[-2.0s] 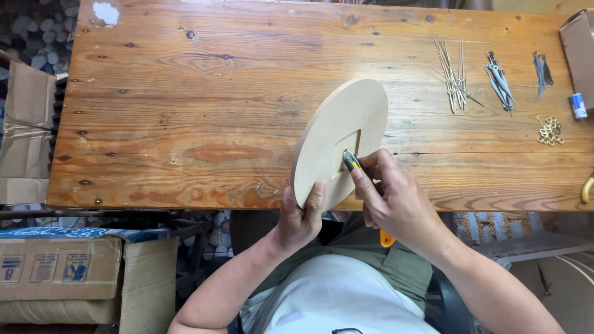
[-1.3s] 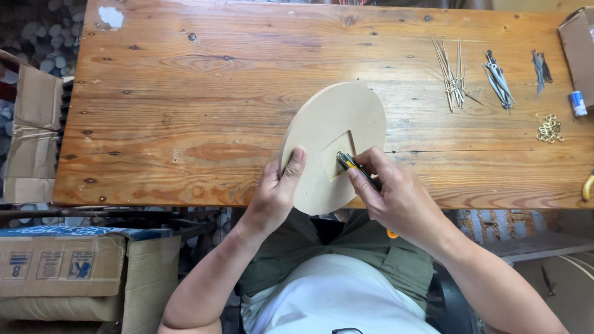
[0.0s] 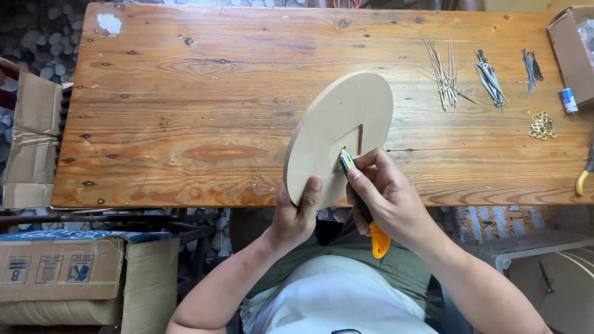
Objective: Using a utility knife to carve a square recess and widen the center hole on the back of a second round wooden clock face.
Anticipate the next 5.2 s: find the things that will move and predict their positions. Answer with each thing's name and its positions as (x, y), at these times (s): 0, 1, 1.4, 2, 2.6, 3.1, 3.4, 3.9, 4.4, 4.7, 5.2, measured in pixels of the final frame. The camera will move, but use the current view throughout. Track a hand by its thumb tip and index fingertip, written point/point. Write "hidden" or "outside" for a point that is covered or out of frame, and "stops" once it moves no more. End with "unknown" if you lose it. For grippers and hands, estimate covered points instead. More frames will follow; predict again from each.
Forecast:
round wooden clock face: (339, 140) (340, 137) (334, 139) (337, 141) (327, 135) (333, 138) (333, 141) (327, 139) (328, 142) stops
orange and black utility knife: (364, 203) (362, 205) (361, 199) (362, 206) (361, 193) (359, 199) (355, 209) (358, 205) (349, 212) stops
left hand: (321, 183)/(327, 166) (323, 191)/(316, 158) (317, 185)/(317, 159) (324, 192)/(308, 153) (298, 174)/(307, 165) (311, 189)/(307, 167) (319, 196)/(311, 173) (314, 197)/(297, 171) (323, 198)/(301, 177) (326, 197)/(317, 176) (314, 197)/(296, 157)
right hand: (356, 178)/(349, 176) (355, 177)/(347, 176) (353, 181)/(347, 176) (354, 175)/(347, 176) (353, 178)/(351, 170) (351, 182)/(348, 172) (349, 181)/(342, 176) (354, 180)/(348, 172) (346, 187)/(339, 179) (347, 180)/(340, 174) (346, 186)/(340, 181)

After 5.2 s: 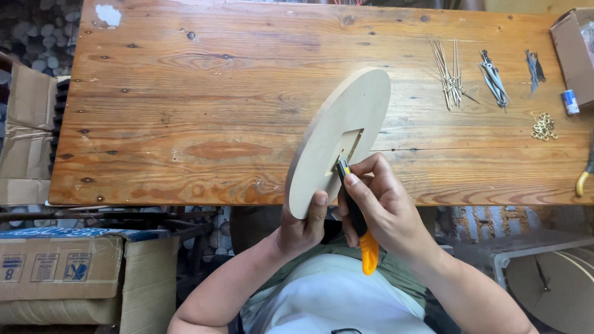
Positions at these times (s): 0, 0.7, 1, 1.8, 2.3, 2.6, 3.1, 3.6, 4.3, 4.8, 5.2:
round wooden clock face: (339, 141) (324, 131) (328, 133) (324, 132) (331, 133) (334, 139) (336, 141) (336, 145) (339, 142) (340, 141) (341, 136)
orange and black utility knife: (355, 213) (365, 206) (360, 198) (376, 204) (398, 139) (399, 133) (406, 126) (404, 117) (409, 137) (410, 138) (367, 150)
left hand: (320, 195)/(302, 155) (308, 188)/(305, 161) (314, 189)/(311, 166) (306, 185)/(313, 167) (295, 161)/(301, 145) (301, 162)/(314, 148) (306, 161)/(320, 143) (310, 165)/(326, 147) (311, 167)/(317, 188) (315, 171)/(325, 187) (318, 180)/(314, 197)
right hand: (353, 185)/(346, 180) (360, 183)/(356, 172) (352, 178)/(348, 168) (363, 173)/(354, 171) (378, 157)/(365, 145) (395, 144)/(359, 149) (395, 140)/(360, 149) (387, 135)/(355, 144) (401, 153)/(373, 145) (397, 152)/(366, 146) (390, 166)/(370, 144)

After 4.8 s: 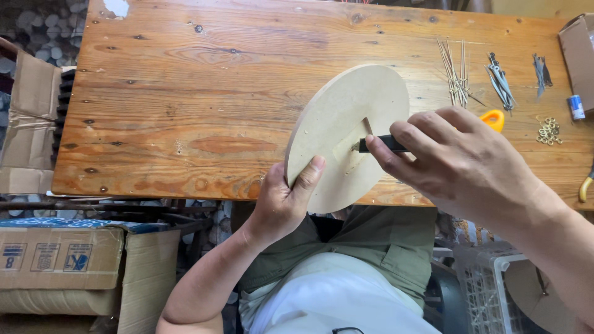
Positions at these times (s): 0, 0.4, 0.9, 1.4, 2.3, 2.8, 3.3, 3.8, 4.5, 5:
round wooden clock face: (347, 138) (348, 133) (352, 135) (352, 136) (333, 124) (334, 127) (330, 122) (331, 125) stops
orange and black utility knife: (418, 137) (374, 148) (390, 170) (376, 206) (392, 157) (391, 128) (393, 130) (394, 127) (398, 121) (398, 132)
left hand: (321, 167)/(330, 184) (324, 177)/(319, 194) (329, 192)/(330, 160) (332, 197)/(328, 167) (301, 171)/(307, 159) (302, 168)/(313, 162) (297, 164)/(308, 154) (305, 167)/(314, 165) (308, 168)/(318, 156) (310, 170)/(319, 177)
right hand: (404, 151)/(373, 144) (396, 165)/(378, 142) (375, 176)/(373, 161) (370, 176)/(367, 184) (379, 163)/(385, 149) (354, 132)/(392, 126) (383, 138)/(391, 124) (362, 132)/(369, 128) (388, 123)/(361, 133) (390, 132)/(361, 134)

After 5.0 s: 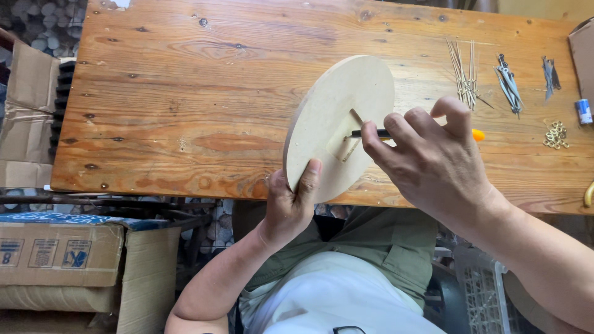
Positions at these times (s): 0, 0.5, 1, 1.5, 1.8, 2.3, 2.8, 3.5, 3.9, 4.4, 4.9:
round wooden clock face: (339, 129) (345, 128) (349, 132) (342, 125) (342, 127) (343, 131) (342, 131) (348, 132) (353, 136) (354, 135) (350, 132)
orange and black utility knife: (408, 135) (379, 157) (381, 201) (395, 183) (418, 130) (425, 121) (417, 136) (382, 199) (407, 195) (401, 199) (424, 148)
left hand: (317, 171)/(325, 177) (324, 182)/(317, 194) (330, 189)/(328, 158) (318, 180)/(322, 187) (312, 170)/(323, 174) (315, 171)/(326, 163) (318, 179)/(329, 175) (328, 193)/(330, 184) (331, 195)/(334, 160) (332, 192)/(330, 159) (327, 188)/(321, 199)
right hand: (400, 134)/(371, 136) (366, 166)/(376, 161) (363, 165)/(363, 187) (382, 169)/(375, 163) (394, 128)/(382, 132) (393, 133)/(372, 141) (399, 134)/(366, 131) (358, 172)/(363, 182) (376, 152)/(348, 173) (365, 167)/(368, 170) (392, 150)/(377, 148)

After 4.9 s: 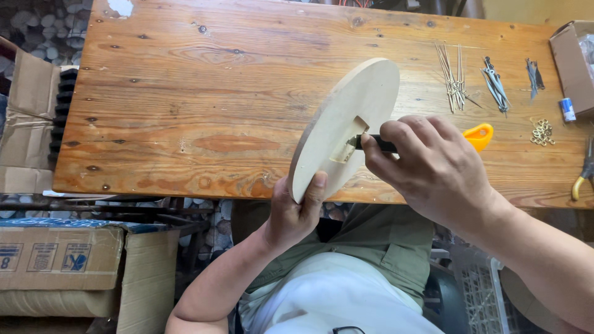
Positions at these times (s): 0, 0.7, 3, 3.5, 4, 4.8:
round wooden clock face: (344, 130) (342, 130) (294, 105) (270, 62) outside outside
orange and black utility knife: (413, 141) (378, 156) outside outside outside hidden
black feather duster: hidden hidden hidden hidden (555, 24) (272, 42)
left hand: (324, 184)/(318, 196) (322, 184)/(313, 197) (261, 112)/(265, 114) (243, 67)/(250, 74) outside outside
right hand: (385, 146)/(370, 144) (363, 163)/(366, 150) unknown

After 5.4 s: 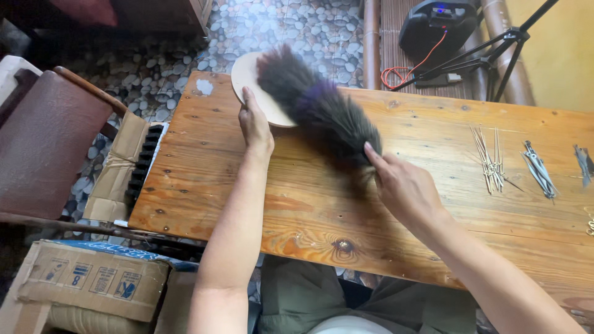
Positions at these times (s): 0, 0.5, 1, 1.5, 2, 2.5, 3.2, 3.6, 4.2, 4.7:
round wooden clock face: (268, 89) (276, 94) (280, 85) (272, 89) (212, 75) (253, 86) (266, 83) (287, 87) (294, 85) (341, 127)
black feather duster: (321, 109) (336, 98) (285, 111) (375, 100) (352, 163) (318, 89) (367, 91) (348, 144) (409, 114) (451, 117)
left hand: (244, 91)/(250, 95) (235, 89)/(252, 93) (243, 95)/(258, 91) (230, 86)/(246, 91) (173, 109)/(184, 91) (211, 91)/(225, 95) (224, 87)/(235, 88) (244, 95)/(257, 89) (270, 95)/(272, 89) (327, 135)/(350, 135)
right hand: (381, 179)/(370, 153) (370, 166)/(364, 136) (358, 176)/(346, 152) (411, 173)/(403, 146) (442, 194)/(430, 189) (379, 176)/(367, 147) (410, 176)/(403, 151) (426, 228)/(415, 191) (445, 213)/(445, 189) (472, 215)/(468, 216)

